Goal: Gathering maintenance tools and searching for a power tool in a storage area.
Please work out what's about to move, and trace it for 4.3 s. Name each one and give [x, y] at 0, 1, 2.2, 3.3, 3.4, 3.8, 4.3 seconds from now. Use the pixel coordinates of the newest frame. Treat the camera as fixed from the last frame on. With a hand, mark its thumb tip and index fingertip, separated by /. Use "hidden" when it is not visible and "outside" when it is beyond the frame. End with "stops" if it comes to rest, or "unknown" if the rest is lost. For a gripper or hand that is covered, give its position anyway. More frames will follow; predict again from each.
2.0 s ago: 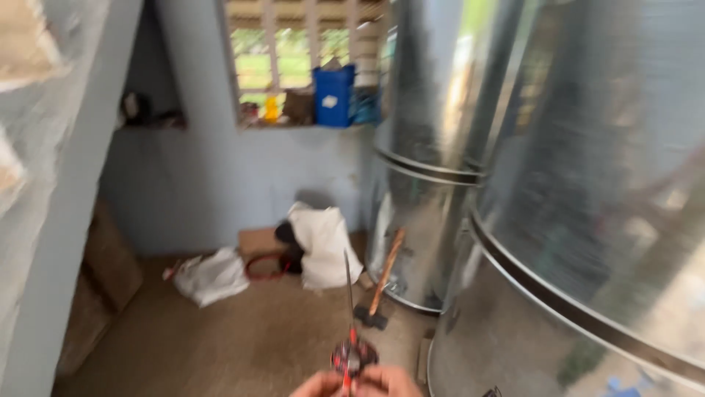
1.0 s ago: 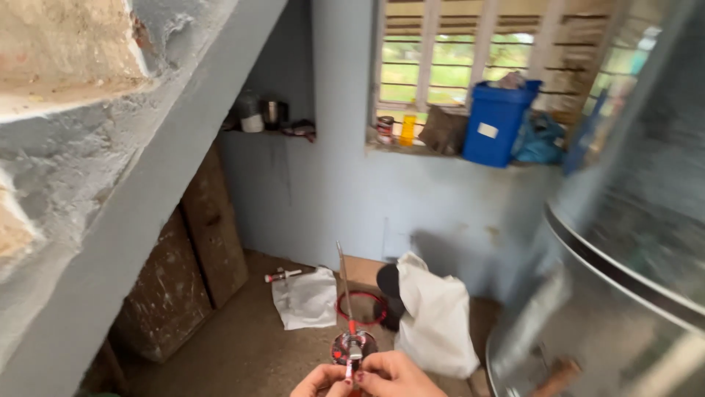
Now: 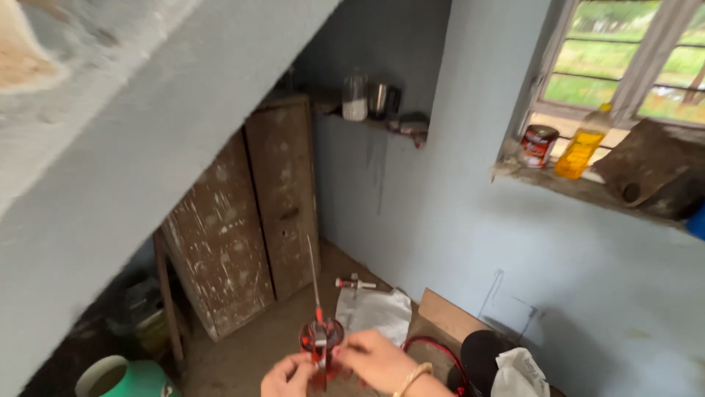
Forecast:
red oil can with long spout: [322, 339] [300, 268] [303, 113] [266, 80] [264, 80] [257, 75] [251, 80]
left hand: [311, 367]/[315, 364] [296, 278]/[297, 280] [294, 101]/[292, 101] [253, 67]/[251, 69] [253, 69]/[250, 69] [239, 70]/[246, 69] [228, 70]/[232, 75]
right hand: [336, 352]/[337, 364] [343, 201]/[341, 206] [312, 115]/[305, 111] [274, 83]/[271, 76] [273, 84]/[267, 75] [268, 71]/[260, 66] [258, 72]/[248, 66]

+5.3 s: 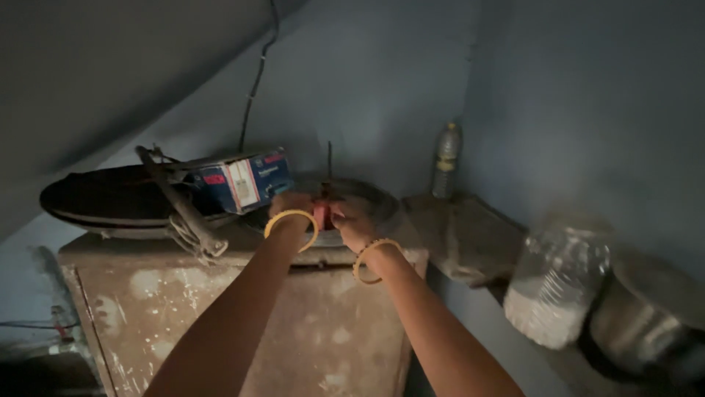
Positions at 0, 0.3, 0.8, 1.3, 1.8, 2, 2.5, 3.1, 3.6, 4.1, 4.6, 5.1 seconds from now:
left hand: [306, 204]/[300, 208] [317, 208]/[323, 196] [420, 258]/[426, 239] [540, 354]/[548, 336] outside outside outside outside outside unknown
right hand: [334, 217]/[326, 208] [356, 227]/[365, 214] [457, 279]/[473, 265] outside/[625, 393] outside outside outside outside outside unknown

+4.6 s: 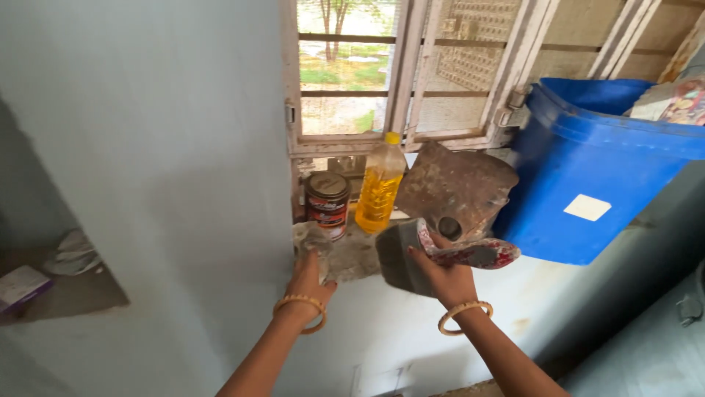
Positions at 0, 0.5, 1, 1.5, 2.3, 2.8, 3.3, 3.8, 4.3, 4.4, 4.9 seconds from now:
wide paintbrush with red handle: [424, 254] [440, 236] [411, 219] [388, 218] [365, 221] [370, 223] [316, 267] [249, 275] [298, 264] [312, 256] [389, 228]
crumpled whitish rag: [312, 240] [306, 238] [306, 224] [332, 253] [322, 272] [335, 264] [272, 313] [111, 320] [117, 324] [117, 322] [120, 311]
left hand: [332, 282]/[314, 251] [340, 260]/[319, 234] [343, 264]/[318, 227] [337, 263]/[328, 247] [310, 269]/[313, 254] [327, 271]/[320, 237] [250, 302]/[257, 284] [83, 315]/[73, 308] [101, 302]/[92, 293] [128, 302]/[112, 286] [347, 219]/[320, 190]
right hand: [412, 253]/[423, 235] [425, 229]/[437, 214] [407, 224]/[412, 206] [387, 221]/[391, 202] [357, 232]/[356, 213] [362, 232]/[360, 214] [317, 276]/[312, 262] [230, 283]/[229, 259] [279, 262]/[283, 240] [296, 252]/[297, 226] [380, 227]/[392, 214]

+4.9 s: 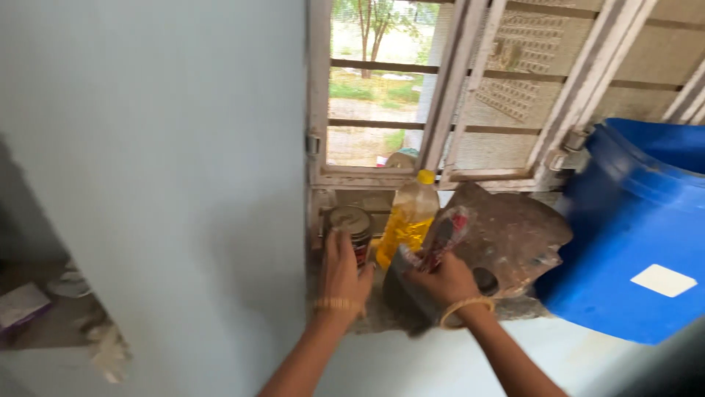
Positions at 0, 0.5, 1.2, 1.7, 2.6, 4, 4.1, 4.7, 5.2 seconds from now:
wide paintbrush with red handle: [416, 269] [425, 281] [395, 233] [395, 231] [434, 260] [458, 244] stops
small paint tin: [348, 235] [348, 244] [354, 247] [362, 239] [360, 273] [349, 272] [349, 271] [340, 271] [341, 275]
left hand: [371, 263]/[344, 228] [376, 250]/[337, 202] [372, 289]/[372, 211] [386, 283]/[375, 198] [383, 300]/[354, 222] [374, 286]/[343, 226] [374, 283]/[336, 225] [369, 287]/[315, 245] [370, 286]/[323, 244]
right hand: [408, 275]/[422, 259] [415, 280]/[424, 264] [371, 250]/[378, 238] [363, 246]/[374, 226] [430, 269]/[430, 251] [454, 233]/[473, 233] [449, 243]/[478, 233] [330, 269]/[347, 232] [325, 256]/[327, 238]

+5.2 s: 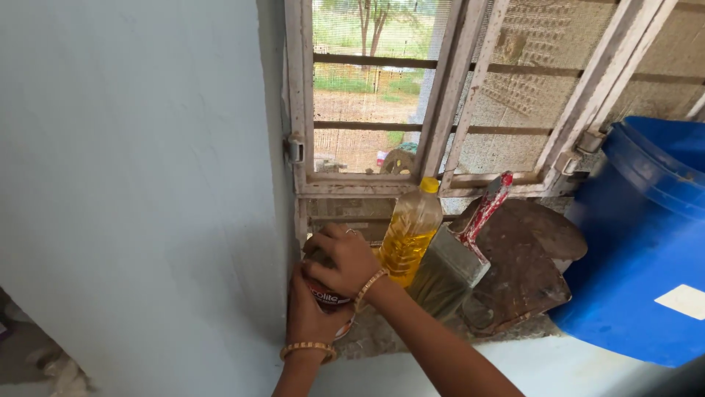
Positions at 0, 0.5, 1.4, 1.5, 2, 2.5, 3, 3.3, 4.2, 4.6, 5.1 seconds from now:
wide paintbrush with red handle: [459, 255] [459, 255] [459, 255] [459, 255] [453, 248] [451, 250] [449, 284] [407, 280] [451, 290] [489, 261] [494, 265]
small paint tin: [328, 289] [328, 293] [330, 239] [330, 246] [332, 261] [342, 266] [344, 261] [333, 261] [330, 262] [339, 279] [339, 279]
left hand: [359, 304]/[308, 257] [358, 308]/[309, 257] [360, 258]/[296, 226] [356, 258]/[292, 229] [359, 276]/[302, 238] [370, 280]/[313, 242] [372, 280]/[313, 233] [369, 284]/[307, 236] [356, 278]/[298, 250] [420, 264]/[390, 210] [422, 236]/[388, 212]
right hand: [307, 273]/[311, 252] [307, 267]/[316, 247] [376, 225]/[372, 219] [403, 250]/[401, 247] [445, 244]/[496, 229] [445, 249]/[472, 237] [444, 299]/[467, 283] [397, 288]/[407, 272] [466, 314]/[468, 298] [489, 280]/[504, 256] [492, 290]/[507, 265]

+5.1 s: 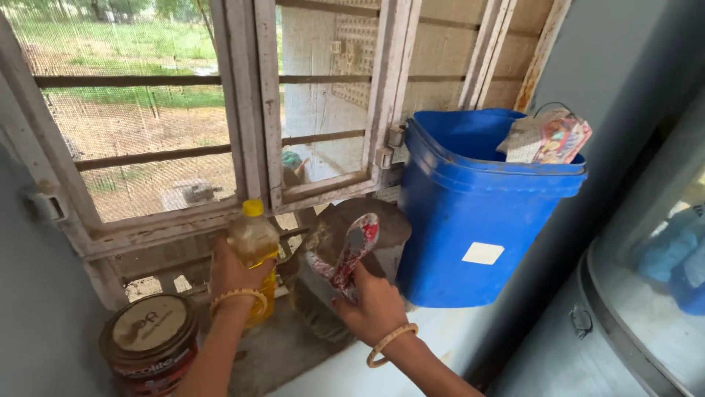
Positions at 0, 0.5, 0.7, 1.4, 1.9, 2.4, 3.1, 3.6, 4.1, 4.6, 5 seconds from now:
wide paintbrush with red handle: [333, 278] [315, 282] [309, 283] [290, 280] [294, 280] [317, 272] [279, 293] [351, 234] [400, 217] [420, 213] [374, 254]
small paint tin: [154, 347] [154, 347] [154, 347] [151, 327] stops
plastic bottle of yellow liquid: [253, 259] [235, 266] [239, 266] [237, 274] [237, 274] [227, 266] [213, 264] [216, 271] stops
rusty hoe blade: [342, 248] [342, 248] [342, 248] [342, 248] [342, 248] [342, 248] [342, 248] [342, 248] [342, 248] [309, 245] [307, 268]
left hand: [272, 262]/[230, 245] [261, 268]/[209, 262] [269, 268]/[191, 247] [191, 356]/[95, 342] [249, 321]/[195, 287] [253, 274]/[201, 246] [239, 274]/[165, 243] [252, 289]/[206, 256] [389, 328]/[345, 260] [289, 271]/[289, 254] [281, 258]/[277, 252]
right hand: [336, 302]/[347, 273] [318, 299]/[332, 277] [310, 304]/[320, 276] [293, 296]/[307, 270] [295, 298]/[309, 275] [318, 295]/[332, 268] [290, 306]/[290, 279] [363, 250]/[369, 220] [404, 227]/[415, 205] [440, 204]/[434, 200] [391, 258]/[389, 231]

